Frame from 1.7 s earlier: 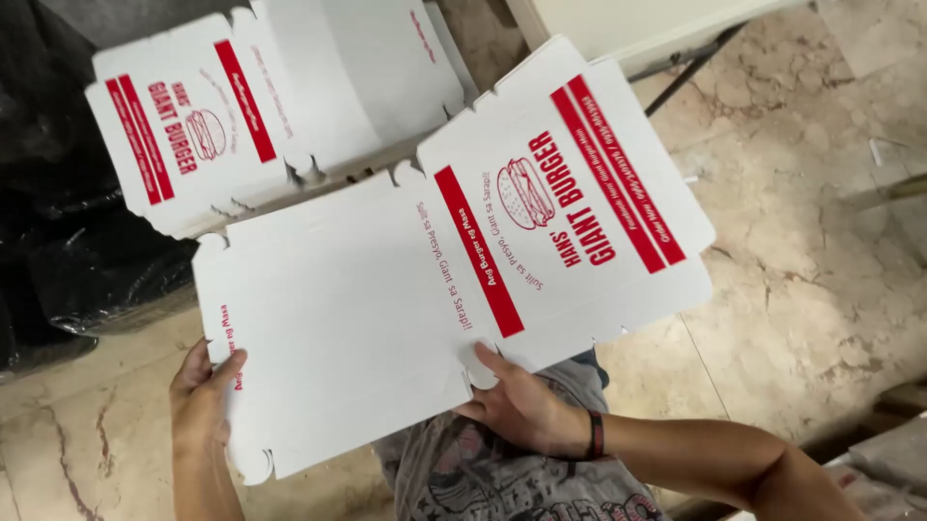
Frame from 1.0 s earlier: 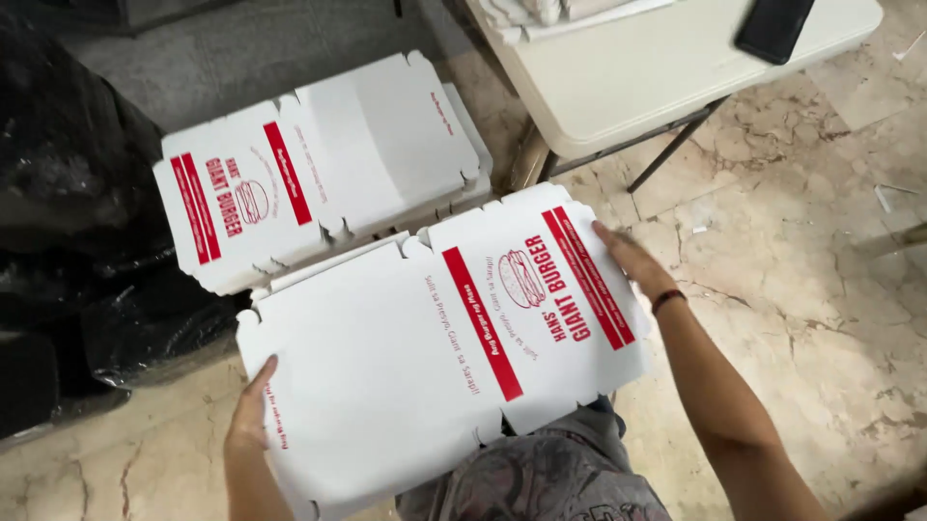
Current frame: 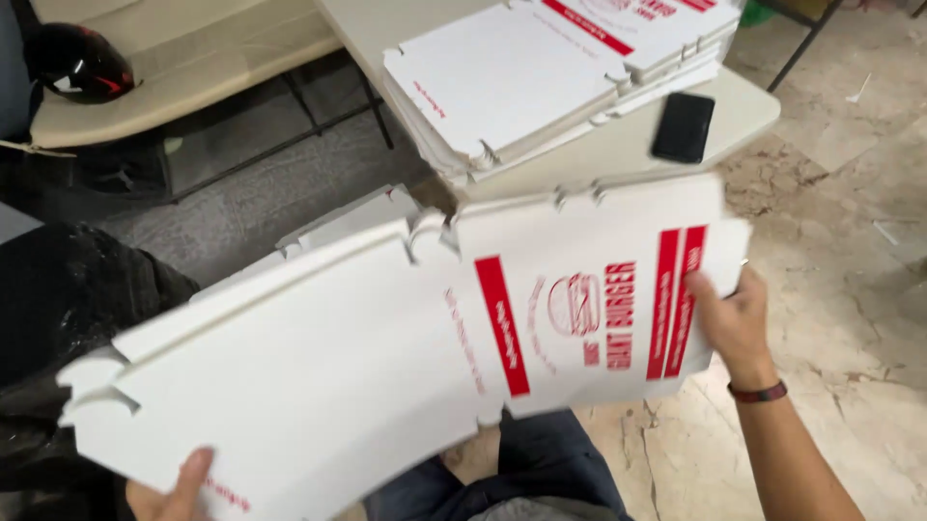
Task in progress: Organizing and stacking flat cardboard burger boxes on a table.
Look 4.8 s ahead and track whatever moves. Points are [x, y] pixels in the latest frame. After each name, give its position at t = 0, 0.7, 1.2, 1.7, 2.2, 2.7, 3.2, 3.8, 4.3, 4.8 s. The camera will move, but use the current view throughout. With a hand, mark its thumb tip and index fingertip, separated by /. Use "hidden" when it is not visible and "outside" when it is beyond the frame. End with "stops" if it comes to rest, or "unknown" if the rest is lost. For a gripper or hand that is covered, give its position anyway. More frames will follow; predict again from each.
thick stack of flat white burger boxes: [427, 340] [511, 131] [551, 135] [455, 295] [376, 508] [367, 517] [384, 493] [405, 486] [414, 501] [439, 497]
left hand: [211, 446]/[170, 429] [283, 161]/[274, 142] [295, 158]/[285, 167] [155, 441]/[134, 423] outside outside outside outside [304, 402]/[349, 410] [299, 405]/[355, 423]
right hand: [694, 273]/[697, 264] [813, 70]/[791, 53] [823, 64]/[802, 55] [691, 163]/[687, 176] [478, 332]/[499, 341] [406, 380]/[452, 371] [452, 344]/[498, 305] [381, 341]/[424, 327] [337, 434]/[381, 398] [342, 475]/[382, 417]

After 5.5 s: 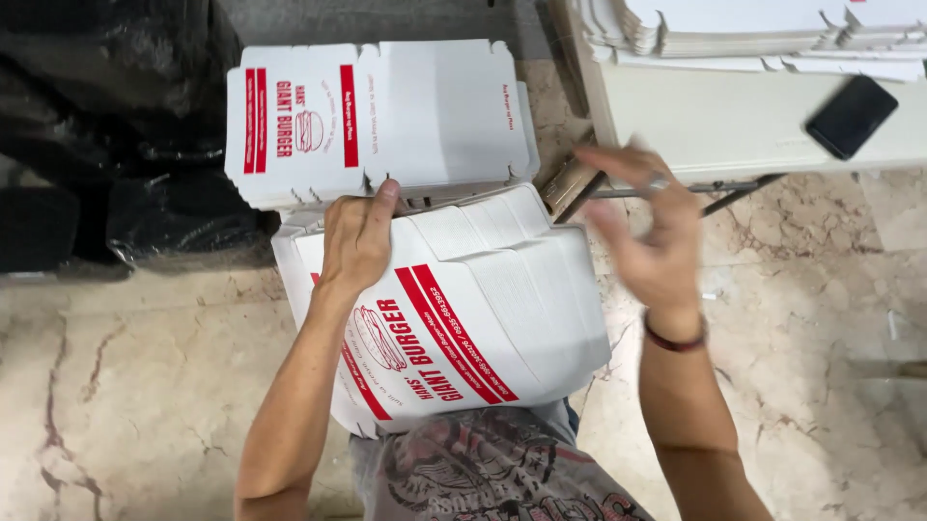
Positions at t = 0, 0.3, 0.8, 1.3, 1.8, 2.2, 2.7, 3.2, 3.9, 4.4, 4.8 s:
thick stack of flat white burger boxes: [442, 311] [439, 313] [444, 328] [451, 329] [465, 322] [468, 316] [462, 316] [453, 325] [455, 320] stops
left hand: [387, 188]/[399, 239] [369, 201]/[394, 240] [345, 227]/[371, 267] [347, 235]/[375, 274] [359, 222]/[380, 264] [359, 222]/[380, 263] stops
right hand: [576, 210]/[569, 164] [579, 304]/[569, 281] [578, 298]/[570, 306] [575, 278]/[573, 294] [580, 311]/[559, 269] [584, 293]/[561, 263] [591, 281]/[552, 254] [575, 301]/[550, 252] [578, 294]/[553, 249] [577, 290]/[556, 245] [573, 287]/[556, 242]

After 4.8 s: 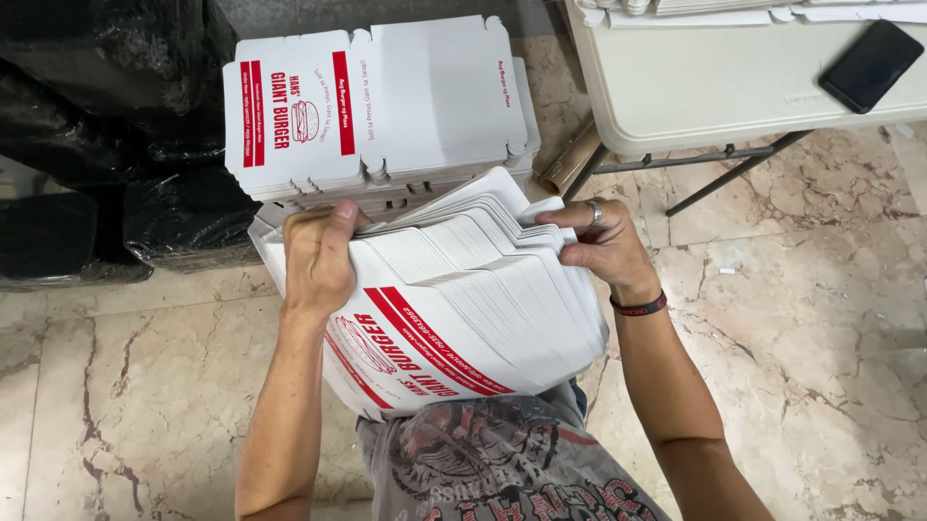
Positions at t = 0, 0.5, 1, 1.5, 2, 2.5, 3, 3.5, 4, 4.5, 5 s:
thick stack of flat white burger boxes: [437, 295] [435, 297] [435, 298] [430, 294] [432, 292] [435, 295] [423, 296] [408, 301] [412, 296] [441, 300] [437, 299]
right hand: [561, 259]/[542, 214] [567, 251]/[539, 222] [555, 267]/[545, 224] [555, 271]/[524, 208] [544, 283]/[528, 215] [545, 276]/[535, 217] [529, 233]/[519, 221] [533, 234]/[518, 223] [536, 298]/[521, 224] [537, 301]/[520, 238] [527, 253]/[519, 235]

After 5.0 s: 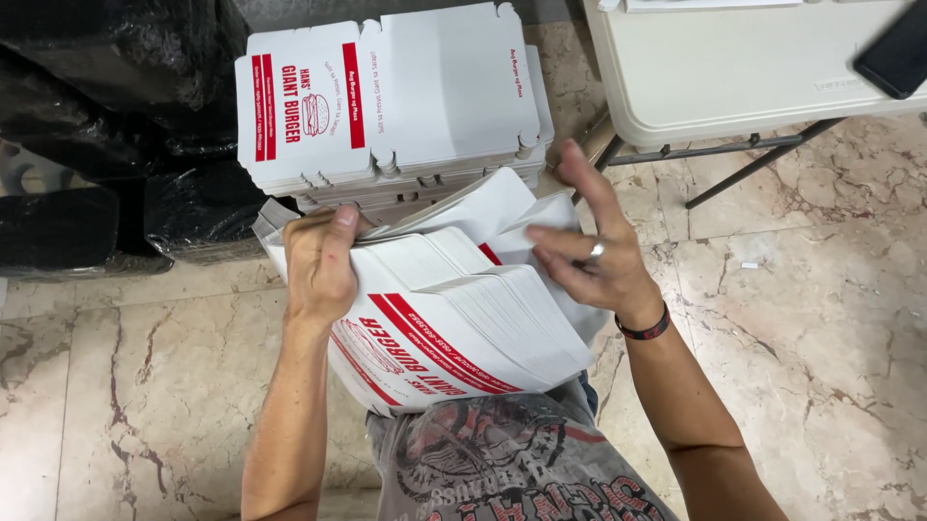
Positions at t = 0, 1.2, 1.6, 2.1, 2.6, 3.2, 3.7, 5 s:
thick stack of flat white burger boxes: [437, 297] [427, 298] [423, 298] [423, 297] [422, 298] stops
right hand: [531, 250]/[522, 231] [528, 257]/[504, 242] [530, 304]/[513, 243] [527, 294]/[514, 245] [529, 286]/[506, 248] [516, 303]/[510, 248] [506, 255]/[490, 253] [514, 310]/[493, 258]

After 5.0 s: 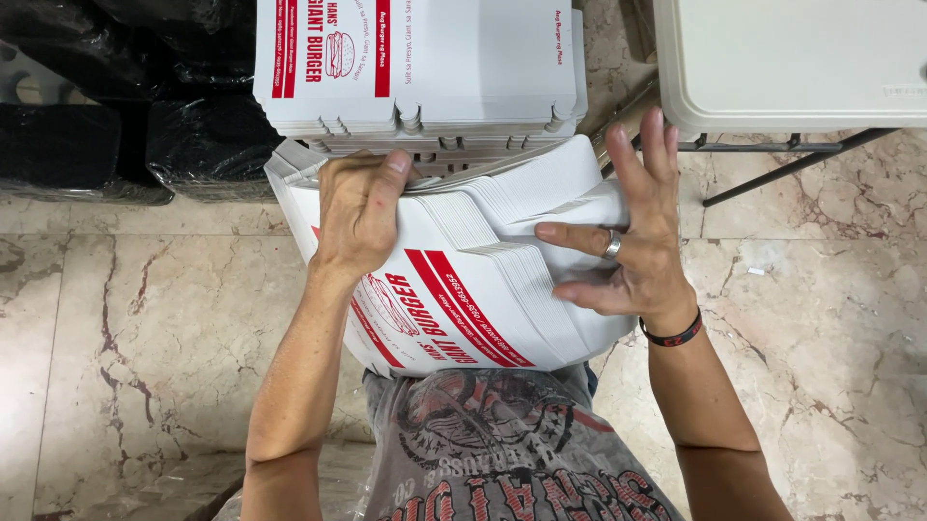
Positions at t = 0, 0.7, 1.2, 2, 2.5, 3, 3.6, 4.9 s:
left hand: [396, 159]/[394, 213] [398, 160]/[380, 212] [401, 160]/[398, 208] [405, 156]/[379, 216] [408, 160]/[380, 215] [408, 158]/[379, 213] [412, 160]/[380, 215] [415, 158]/[385, 214]
right hand: [553, 284]/[537, 226] [549, 274]/[545, 227] [549, 267]/[546, 229] [546, 249]/[524, 224] [541, 270]/[534, 227] [537, 267]/[529, 241] [535, 276]/[529, 234] [526, 240]/[519, 231]

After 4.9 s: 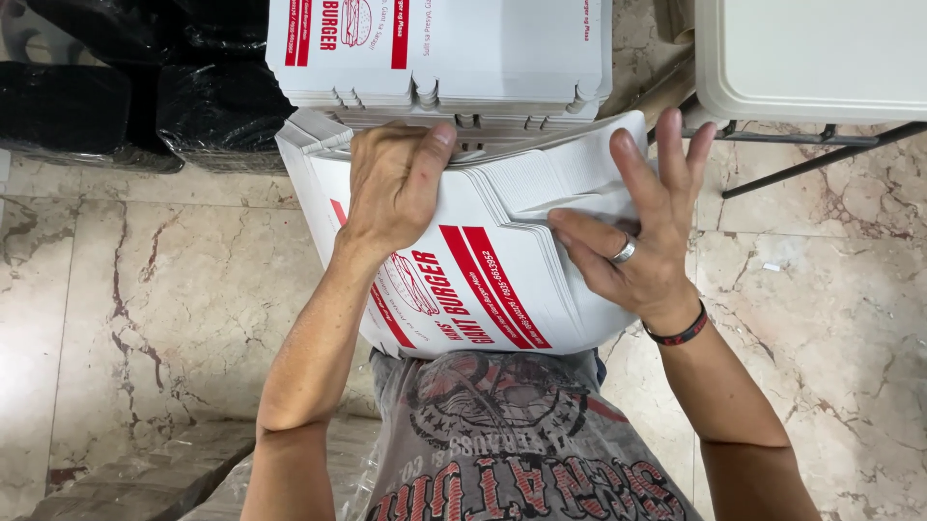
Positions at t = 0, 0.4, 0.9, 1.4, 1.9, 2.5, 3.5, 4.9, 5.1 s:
thick stack of flat white burger boxes: [463, 243] [461, 234] [440, 240] [423, 229] [423, 229] [423, 229] [423, 229] [444, 238] [425, 178]
thin batch of flat white burger boxes: hidden hidden hidden [469, 198] [485, 179] [527, 112] outside outside outside
left hand: [440, 131]/[405, 190] [488, 81]/[459, 152] [572, 111]/[549, 143] [556, 114]/[530, 129] [569, 91]/[548, 107] [289, 100]/[263, 101] outside [249, 191]/[233, 200] [172, 223]/[144, 187]
right hand: [550, 223]/[544, 213] [587, 180]/[565, 168] [581, 192]/[598, 167] [588, 157]/[589, 151] [576, 196]/[575, 194] [698, 178]/[690, 147] outside [627, 182]/[632, 180] [700, 210]/[705, 187]

